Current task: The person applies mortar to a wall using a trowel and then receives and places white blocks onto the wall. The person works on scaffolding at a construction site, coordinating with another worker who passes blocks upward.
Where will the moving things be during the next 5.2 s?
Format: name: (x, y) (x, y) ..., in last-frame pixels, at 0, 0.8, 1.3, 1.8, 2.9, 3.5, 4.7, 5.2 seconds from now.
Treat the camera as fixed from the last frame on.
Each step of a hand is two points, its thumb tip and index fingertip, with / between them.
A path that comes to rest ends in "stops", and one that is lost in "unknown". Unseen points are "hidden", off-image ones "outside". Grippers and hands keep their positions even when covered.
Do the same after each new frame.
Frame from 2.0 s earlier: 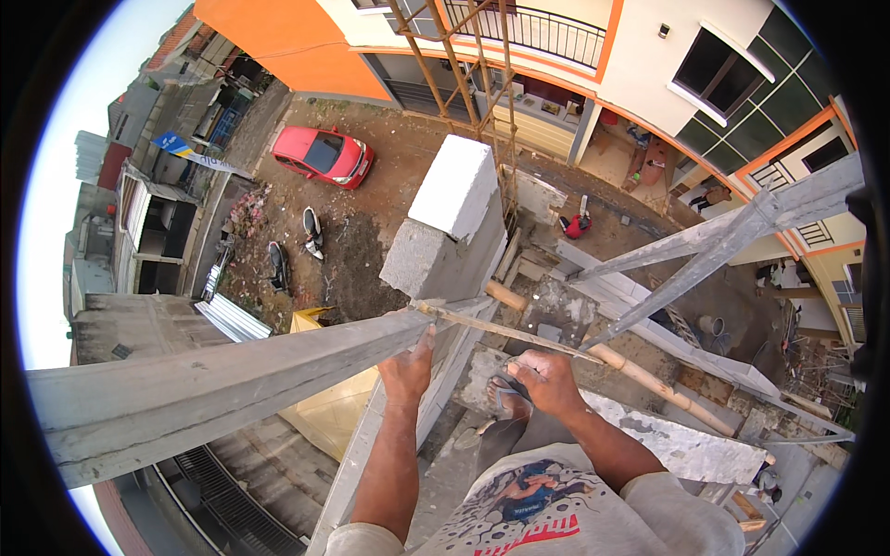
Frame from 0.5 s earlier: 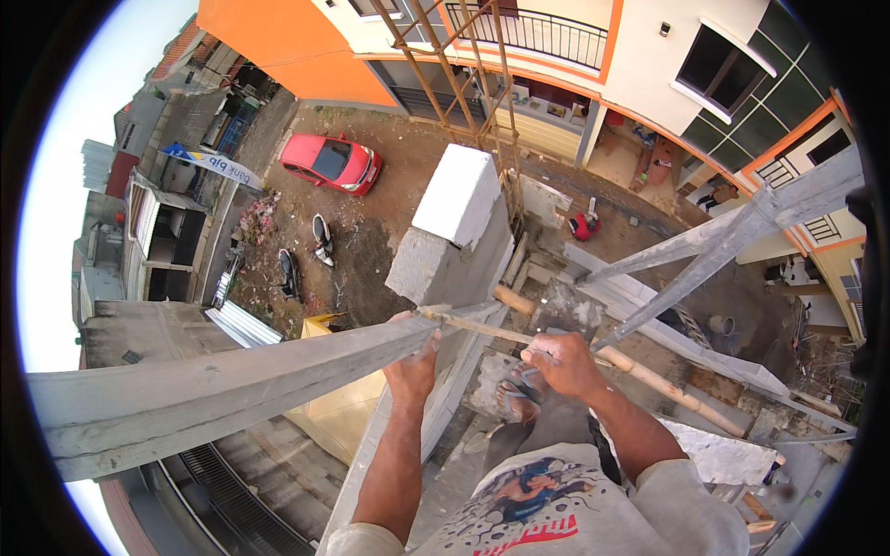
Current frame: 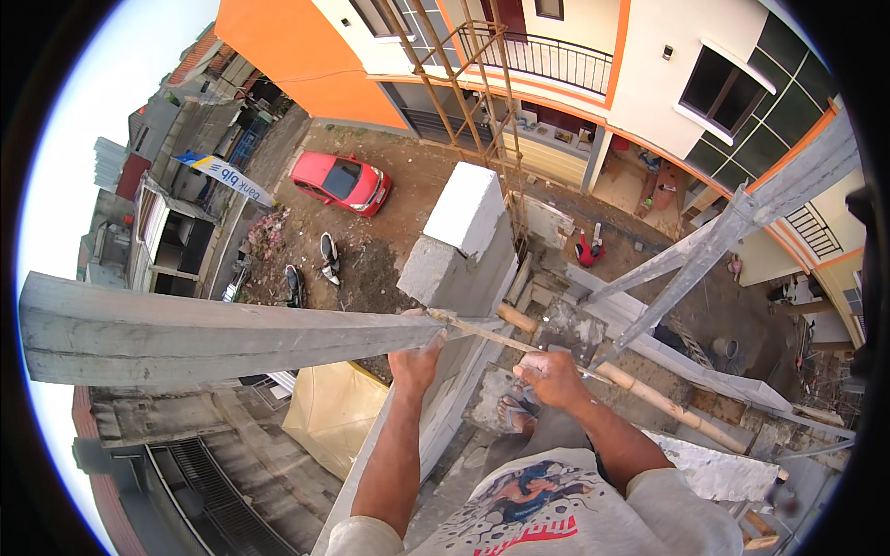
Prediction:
thin white mason's string line: hidden hidden hidden (349, 476) (332, 464) (326, 454) (340, 457) (342, 461)
left hand: (441, 335)/(422, 315) (446, 332)/(426, 315) (454, 333)/(433, 320) (378, 396)/(355, 391) (359, 272)/(372, 270) (419, 235)/(429, 229) (455, 342)/(437, 314) (450, 339)/(440, 315)
right hand: (520, 372)/(524, 371) (435, 407)/(437, 418) (415, 400)/(419, 407) (413, 385)/(416, 395) (495, 280)/(501, 276) (433, 274)/(445, 280) (495, 301)/(498, 289) (481, 335)/(471, 330)

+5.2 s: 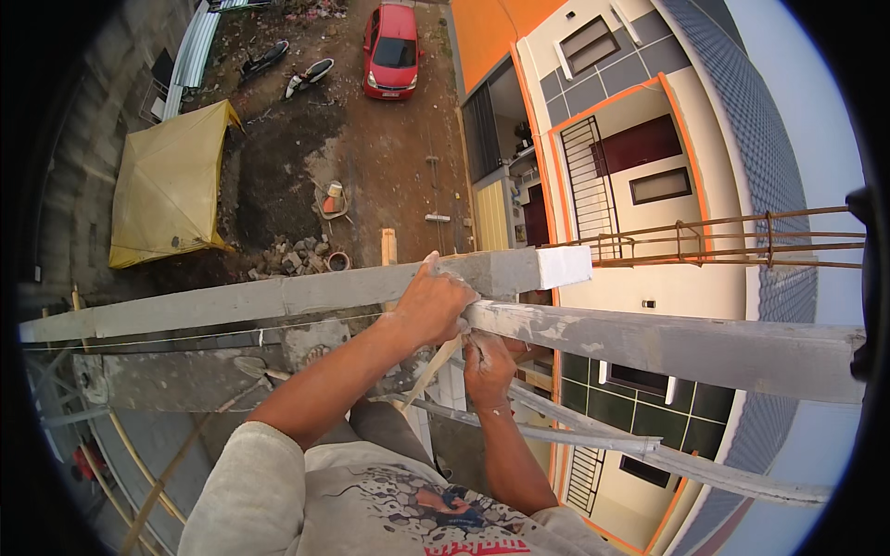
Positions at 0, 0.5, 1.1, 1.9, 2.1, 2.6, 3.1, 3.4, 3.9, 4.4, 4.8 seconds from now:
thin white mason's string line: (261, 331) (257, 338) (257, 338) (252, 341) (253, 344) (253, 343) (244, 366) (254, 356) stops
left hand: (455, 323)/(468, 299) (457, 347)/(460, 327) (460, 290)/(445, 287) (462, 308)/(468, 283) (464, 318)/(478, 289) (463, 313)/(474, 292) (387, 351)/(390, 321) (316, 413)/(313, 395) (259, 430)/(258, 419) (236, 443)/(238, 435) (247, 434)/(249, 426)
right hand: (472, 344)/(473, 335) (466, 332)/(469, 325) (454, 323)/(490, 308) (461, 316)/(486, 309) (460, 315)/(484, 304) (458, 313)/(487, 306) (465, 310)/(498, 292) (462, 321)/(486, 307) (405, 400)/(419, 394) (403, 420)/(409, 421) (400, 427)/(406, 430)

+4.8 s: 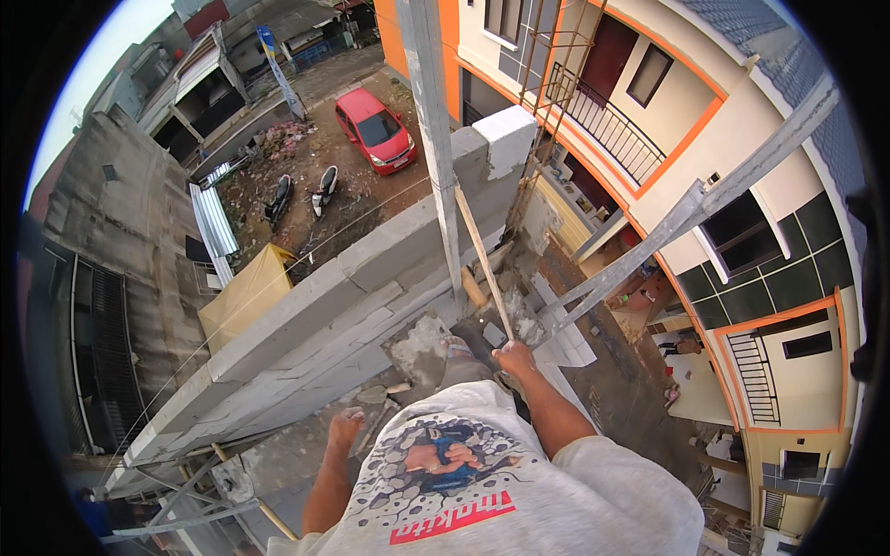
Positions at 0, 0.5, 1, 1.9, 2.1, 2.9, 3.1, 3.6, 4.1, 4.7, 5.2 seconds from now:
left hand: (357, 415)/(361, 411) (375, 452)/(376, 447) (364, 445)/(365, 437) (369, 442)/(372, 436) (371, 443)/(375, 438) (391, 457)/(392, 452) (387, 455)/(389, 452) (357, 423)/(360, 420) (386, 435)/(390, 434) (398, 427)/(400, 424) (419, 471)/(424, 467)
right hand: (494, 353)/(505, 356) (498, 346)/(512, 335) (503, 290)/(519, 260) (497, 232)/(513, 198) (492, 214)/(501, 182) (496, 338)/(502, 334) (499, 325)/(505, 323) (501, 207)/(511, 182) (510, 153)/(507, 123) (468, 258)/(470, 232) (423, 284)/(420, 274)

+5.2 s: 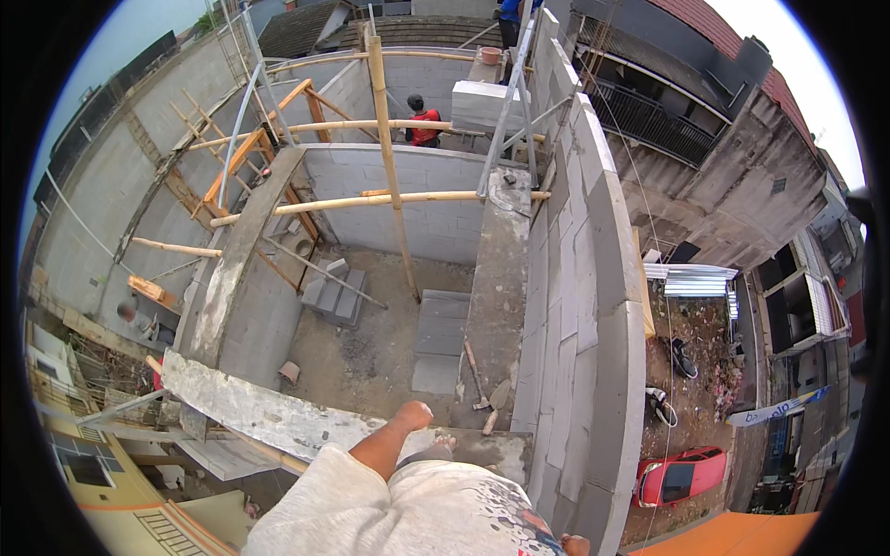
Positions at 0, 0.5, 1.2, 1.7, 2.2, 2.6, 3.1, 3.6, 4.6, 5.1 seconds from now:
left hand: (428, 416)/(426, 417) (371, 451)/(374, 454) (397, 483)/(388, 485) (387, 467)/(387, 468) (391, 478)/(390, 481) (384, 486)/(383, 489) (354, 500)/(354, 502) (331, 505)/(338, 507) (238, 480)/(244, 481) (168, 433)/(174, 435)
right hand: (560, 529)/(566, 528) (573, 439)/(576, 441) (548, 411)/(558, 415) (540, 406)/(549, 410) (545, 404)/(549, 402) (522, 384)/(528, 384) (491, 379)/(498, 379) (437, 384)/(452, 378) (256, 335)/(263, 337) (221, 331)/(227, 332)

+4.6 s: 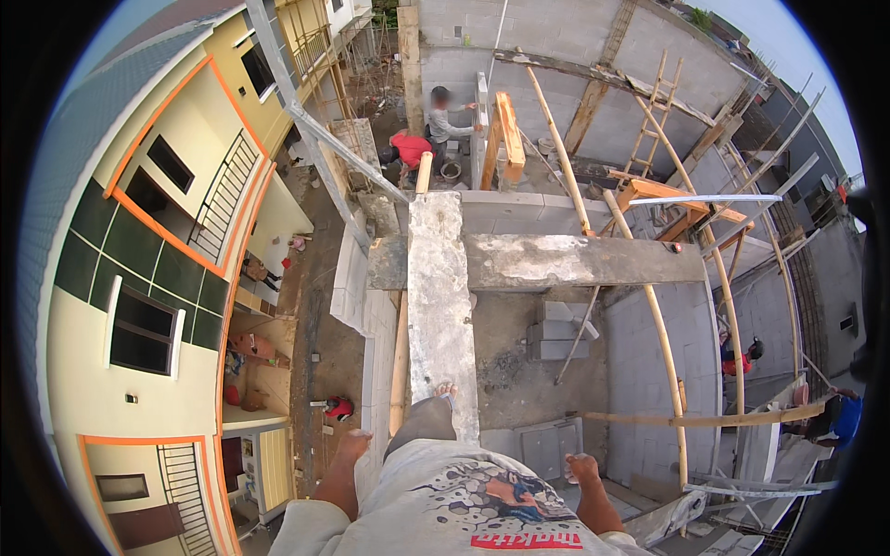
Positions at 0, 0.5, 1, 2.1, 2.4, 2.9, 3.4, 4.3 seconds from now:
left hand: (369, 436)/(369, 437) (377, 319)/(376, 323) (371, 280)/(373, 283) (422, 180)/(417, 188) (420, 191)/(414, 198) (420, 177)/(414, 189) (418, 193)/(411, 206) (416, 190)/(411, 204)
right hand: (567, 452)/(567, 459) (557, 390)/(557, 398) (571, 275)/(572, 282) (563, 223)/(563, 232) (554, 246)/(553, 256) (551, 217)/(551, 225) (555, 236)/(556, 246) (553, 226)/(553, 234)

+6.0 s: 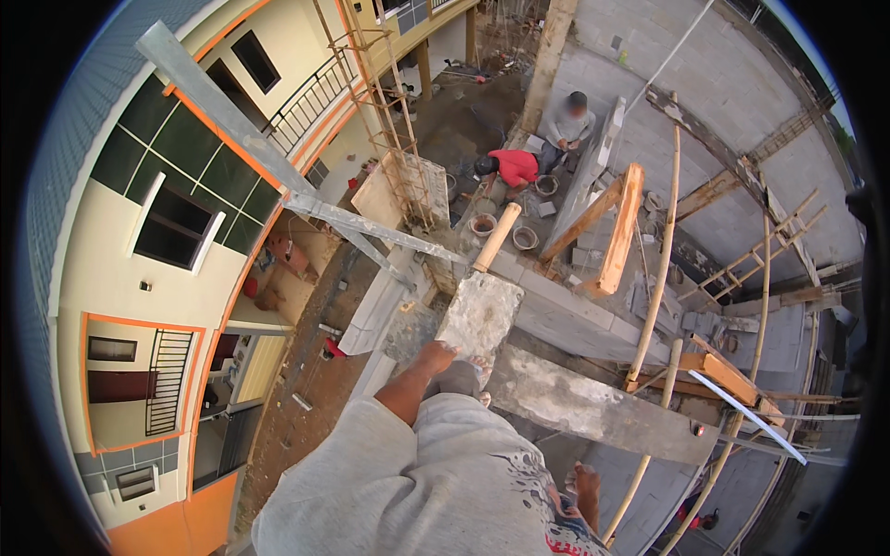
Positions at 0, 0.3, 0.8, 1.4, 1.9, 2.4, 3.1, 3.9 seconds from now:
left hand: (459, 352)/(449, 352) (456, 348)/(445, 353) (466, 349)/(453, 355) (466, 343)/(452, 349) (474, 331)/(460, 336) (507, 318)/(494, 316) (548, 398)/(538, 389) (494, 521)/(496, 508)
right hand: (577, 464)/(572, 468) (574, 465)/(570, 470) (570, 473)/(565, 479) (562, 472)/(557, 477) (542, 483)/(536, 488) (493, 488)/(483, 491) (428, 519)/(417, 515) (329, 497)/(324, 487)

